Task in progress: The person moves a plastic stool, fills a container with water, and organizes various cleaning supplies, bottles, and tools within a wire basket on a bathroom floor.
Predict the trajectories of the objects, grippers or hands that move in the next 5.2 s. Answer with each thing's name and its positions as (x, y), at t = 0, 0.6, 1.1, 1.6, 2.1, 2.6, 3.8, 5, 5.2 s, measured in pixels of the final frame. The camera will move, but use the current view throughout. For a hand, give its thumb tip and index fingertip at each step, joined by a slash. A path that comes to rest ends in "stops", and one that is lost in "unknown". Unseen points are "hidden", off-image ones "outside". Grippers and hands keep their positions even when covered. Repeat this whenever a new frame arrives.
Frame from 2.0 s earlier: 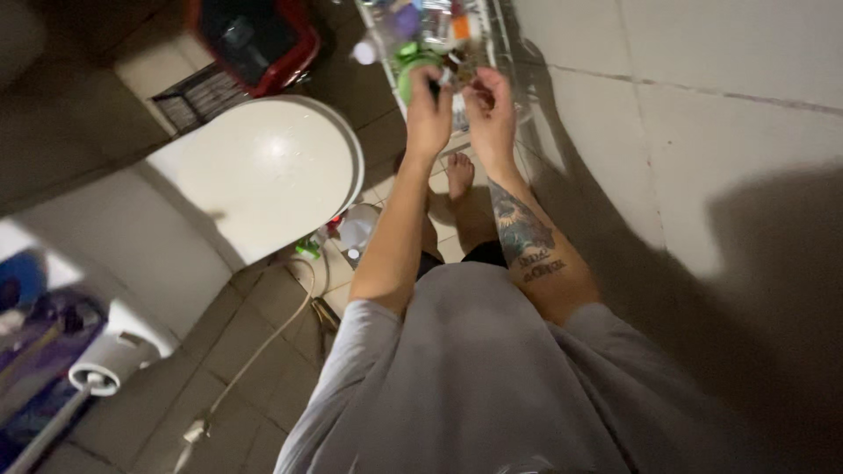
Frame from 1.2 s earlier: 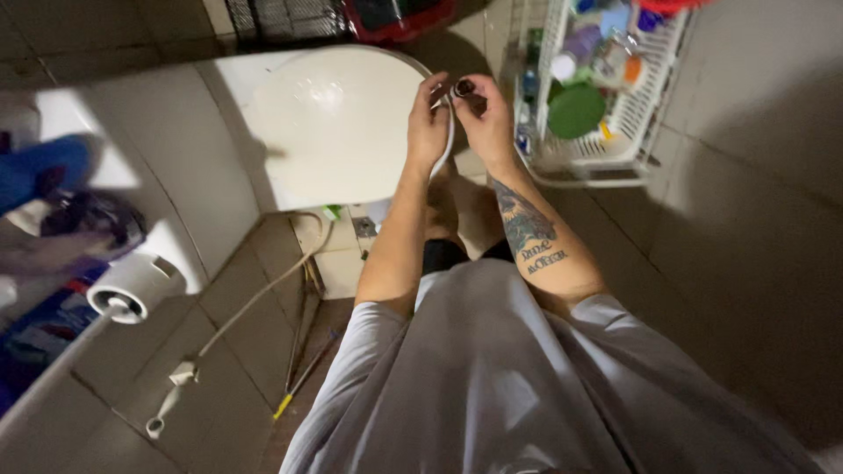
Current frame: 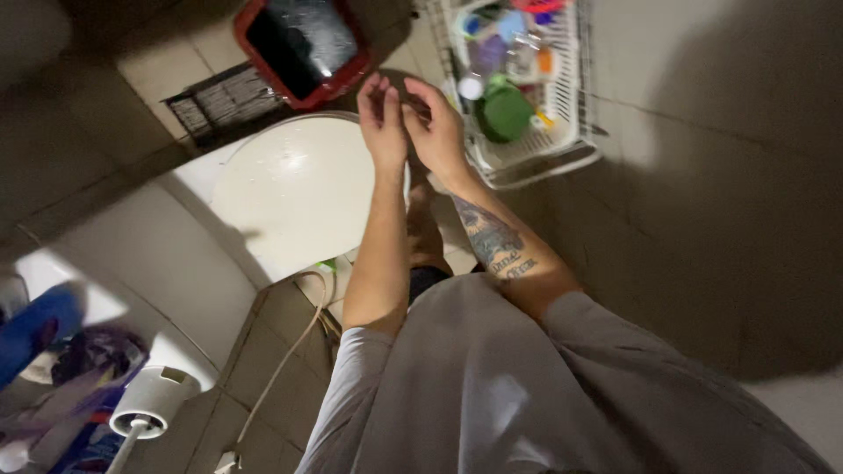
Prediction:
white-capped bottle with orange label: (541, 59) (541, 59) (550, 75) (559, 91) (568, 108) (537, 155) hidden (539, 143) (539, 143)
pink and light blue scrub brush: (511, 22) (511, 22) (511, 22) (511, 22) (511, 22) (511, 22) (511, 22) (511, 22) (509, 42)
left hand: (392, 95)/(379, 78) (510, 128)/(503, 116) (524, 97)/(517, 78) (518, 82)/(514, 51) (519, 143)/(530, 103) (486, 180)/(495, 156) (500, 111)/(490, 91) (532, 111)/(530, 92) (528, 113)/(527, 93)
right hand: (407, 108)/(412, 82) (559, 101)/(564, 78) (523, 77)/(528, 36) (525, 70)/(523, 25) (559, 126)/(581, 94) (531, 167)/(544, 135) (525, 84)/(531, 75) (545, 33)/(547, 20) (516, 49)/(515, 26)

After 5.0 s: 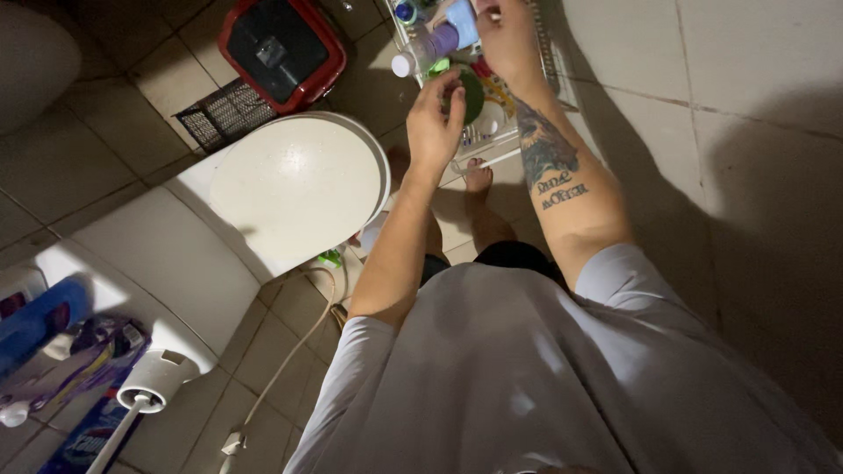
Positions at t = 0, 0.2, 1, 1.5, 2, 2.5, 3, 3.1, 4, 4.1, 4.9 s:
silver and green foil sachet: hidden hidden (483, 29) (476, 73) (337, 105) (298, 40) hidden hidden hidden hidden hidden
red tube with blue cap: (495, 2) (495, 2) (495, 2) (495, 2) (495, 2) (495, 2) (495, 2) (495, 2) (500, 7) (499, 20) (491, 37)
left hand: (459, 90)/(456, 71) (456, 93)/(454, 73) (459, 89)/(454, 76) (464, 78)/(462, 77) (317, 109)/(306, 103) (245, 89)/(237, 87) (269, 84)/(263, 81) (277, 76)/(273, 70) (412, 50)/(411, 30) (420, 51)/(419, 33) (461, 76)/(458, 66)
right hand: (483, 12)/outside (460, 32)/(454, 8) (504, 45)/(510, 21) (482, 98)/(480, 90) (363, 117)/(366, 107) (322, 56)/(310, 44) (305, 68)/(288, 42) (301, 65)/(287, 41) outside (510, 17)/(525, 19) (503, 96)/(497, 84)

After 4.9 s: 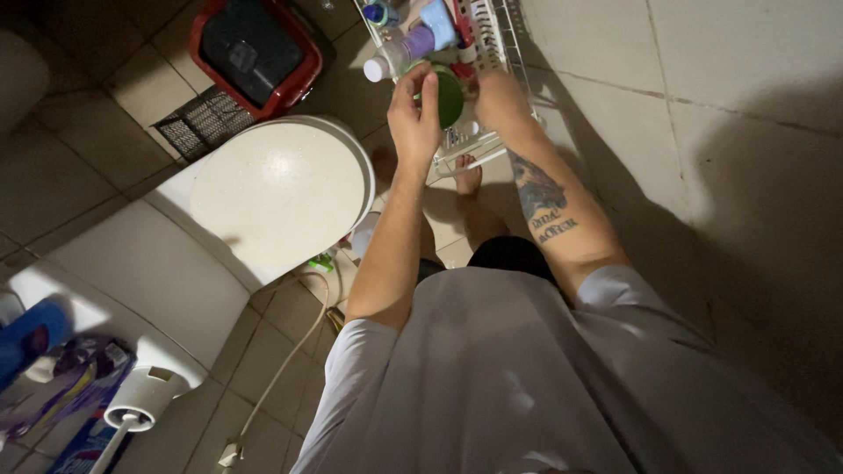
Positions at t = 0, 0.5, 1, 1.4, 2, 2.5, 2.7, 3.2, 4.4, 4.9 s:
yellow disposable razor: hidden hidden hidden (482, 53) (442, 97) (346, 101) (283, 85) (278, 57) hidden hidden
left hand: (430, 76)/(427, 65) (424, 91)/(422, 79) (429, 99)/(427, 86) (425, 107)/(422, 92) (427, 126)/(416, 99) (331, 131)/(320, 115) (277, 128)/(265, 118) (238, 109)/(229, 101) (417, 23)/outside (430, 2)/outside
right hand: (479, 92)/(473, 80) (475, 97)/(474, 93) (479, 96)/(477, 84) (482, 78)/(477, 59) (469, 83)/(465, 67) (374, 89)/(384, 70) (323, 84)/(326, 78) (299, 64)/(300, 56) (453, 5)/outside (487, 52)/(481, 26)

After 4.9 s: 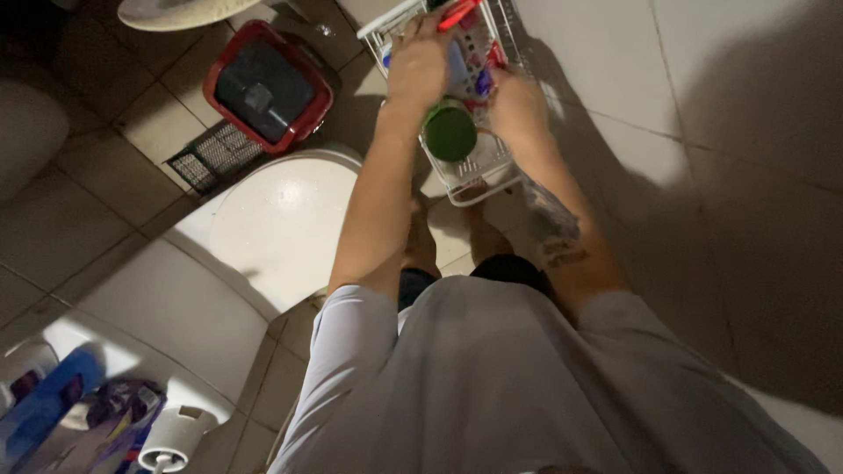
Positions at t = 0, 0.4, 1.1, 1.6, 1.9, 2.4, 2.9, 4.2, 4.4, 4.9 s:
yellow disposable razor: hidden hidden hidden hidden hidden hidden hidden (369, 137) (319, 163) (291, 152)
red tube with blue cap: (487, 75) (483, 126) (455, 113) (455, 113) (455, 113) (455, 113) (455, 113) hidden hidden hidden
pink and light blue scrub brush: (454, 59) (449, 65) (445, 63) (442, 77) (447, 78) (449, 81) (452, 80) hidden hidden (448, 72)
left hand: (444, 53)/(453, 31) (429, 74)/(437, 42) (417, 82)/(424, 47) (417, 84)/(419, 50) (420, 81)/(421, 49) (423, 87)/(425, 57) (422, 82)/(428, 50) (359, 153)/(354, 131) (324, 168)/(323, 141) (295, 162)/(292, 156)
right hand: (499, 94)/(492, 71) (495, 158)/(486, 134) (461, 71)/(464, 55) unknown

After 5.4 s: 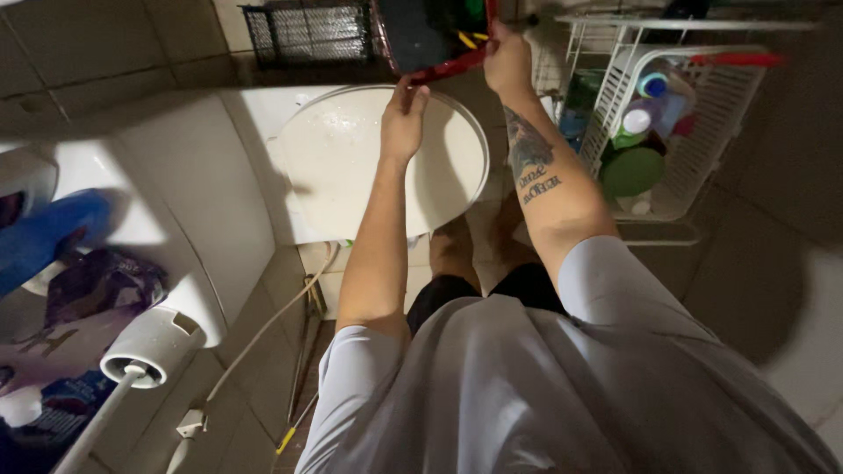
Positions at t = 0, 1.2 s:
left hand: (425, 90)/(406, 78) (367, 325)/(349, 324)
right hand: (493, 44)/(492, 23) (383, 309)/(379, 302)

